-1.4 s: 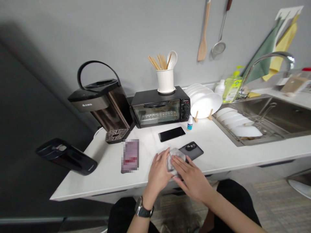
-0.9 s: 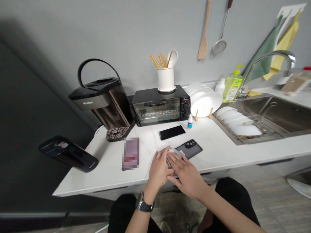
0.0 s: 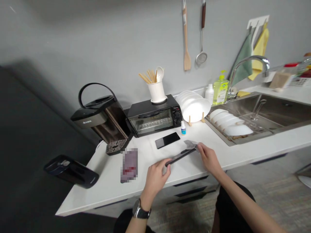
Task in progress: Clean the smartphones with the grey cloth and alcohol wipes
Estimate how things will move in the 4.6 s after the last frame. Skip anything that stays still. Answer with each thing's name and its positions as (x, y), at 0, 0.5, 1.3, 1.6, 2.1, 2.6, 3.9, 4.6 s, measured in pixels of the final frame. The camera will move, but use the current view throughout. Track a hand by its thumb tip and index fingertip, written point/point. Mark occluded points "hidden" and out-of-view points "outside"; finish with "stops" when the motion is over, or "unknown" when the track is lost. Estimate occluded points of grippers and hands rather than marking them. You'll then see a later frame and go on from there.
black-rimmed smartphone with oval camera: (181, 156) (175, 155) (169, 143) stops
silver-grey smartphone with white label: (168, 140) (168, 140) (148, 141) (169, 154) (179, 159) stops
grey cloth: (191, 145) (193, 152) (174, 155) (179, 154) (188, 158) (201, 143) (173, 163) (182, 160)
left hand: (168, 165)/(171, 158) (163, 145)/(162, 141) (148, 147)/(145, 140) (164, 152)/(169, 156) (178, 173)/(172, 154) (177, 173)/(172, 156) (172, 172)/(167, 152) (174, 173)/(166, 150)
right hand: (197, 147)/(194, 149) (195, 150)/(195, 157) (173, 151)/(169, 150) (182, 148)/(177, 150) (188, 147)/(190, 156) (203, 142)/(198, 141) (175, 179)/(170, 170) (179, 173)/(176, 163)

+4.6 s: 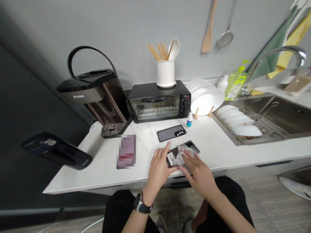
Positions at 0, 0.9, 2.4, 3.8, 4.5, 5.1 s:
grey cloth: (186, 154) (190, 146) (175, 154) (173, 159) (177, 159) (176, 162)
right hand: (181, 168)/(178, 156) (181, 158)/(183, 146) (167, 173)/(169, 154) (166, 179)/(165, 159) (173, 178)/(170, 159) (172, 177)/(168, 161)

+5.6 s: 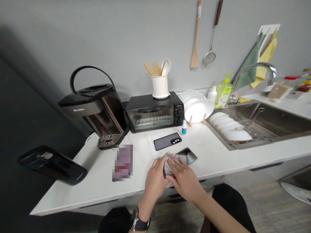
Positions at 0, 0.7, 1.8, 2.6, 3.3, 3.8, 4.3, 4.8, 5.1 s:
grey cloth: (173, 162) (174, 166) (182, 157) (175, 167) (178, 170) (174, 165) (183, 156) (196, 156) (174, 166)
right hand: (169, 175)/(167, 160) (166, 187)/(165, 166) (172, 171)/(173, 155) (163, 190)/(163, 169) (171, 186)/(169, 167) (166, 178)/(167, 161) (174, 166)/(176, 153) (185, 165)/(184, 151) (167, 179)/(165, 162)

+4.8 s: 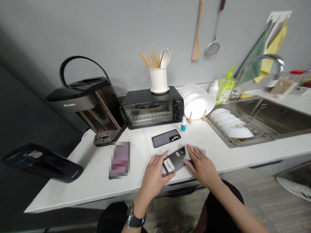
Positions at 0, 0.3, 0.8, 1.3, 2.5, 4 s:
grey cloth: (195, 153) (173, 164) (183, 153) (188, 155) (179, 158) (183, 156)
left hand: (171, 173)/(168, 151) (164, 172)/(168, 153) (168, 172)/(168, 152) (171, 173)/(168, 151) stops
right hand: (184, 162)/(184, 148) (165, 176)/(163, 160) (173, 161)/(172, 148) (187, 162)/(184, 150) (176, 167)/(177, 151) (177, 165)/(174, 153)

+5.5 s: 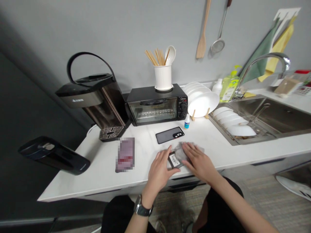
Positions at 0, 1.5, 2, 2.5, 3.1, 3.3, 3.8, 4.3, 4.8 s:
grey cloth: (186, 152) (192, 161) (193, 160) (179, 163) (174, 160) (177, 157) (174, 162) (198, 152) (180, 150)
left hand: (177, 169)/(172, 145) (175, 167)/(172, 152) (175, 167)/(172, 152) (171, 166)/(172, 152) (168, 165)/(172, 152) (172, 165)/(171, 152) (172, 166)/(172, 153) (175, 167)/(172, 153) (173, 163)/(173, 157)
right hand: (181, 166)/(178, 150) (189, 172)/(190, 154) (191, 169)/(190, 153) (173, 177)/(170, 160) (167, 175)/(165, 160) (176, 165)/(174, 152) (175, 175)/(169, 160) (204, 154)/(199, 147) (184, 154)/(178, 144)

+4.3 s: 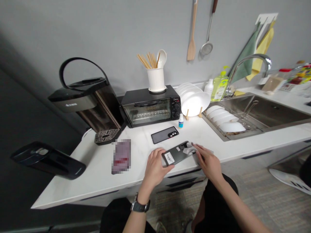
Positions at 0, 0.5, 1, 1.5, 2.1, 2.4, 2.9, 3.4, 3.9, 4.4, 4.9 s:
grey cloth: (191, 150) (173, 149) (183, 148) (163, 154) (158, 158) (186, 146) (168, 154) (158, 159) (181, 149) (181, 148) (161, 157)
left hand: (170, 165)/(167, 152) (168, 161)/(168, 156) (168, 160)/(165, 153) (165, 162)/(166, 159) (163, 164)/(165, 163) (168, 160)/(164, 153) (165, 162)/(165, 157) (163, 164)/(166, 157) (168, 161)/(164, 153) (168, 162)/(165, 154) (164, 163)/(165, 160)
right hand: (197, 151)/(192, 145) (178, 152)/(172, 143) (185, 142)/(182, 138) (165, 153)/(165, 150) (162, 156)/(159, 151) (186, 143)/(181, 139) (172, 151)/(166, 145) (165, 158)/(158, 151) (184, 144)/(181, 141) (181, 143)/(180, 146) (165, 156)/(161, 151)

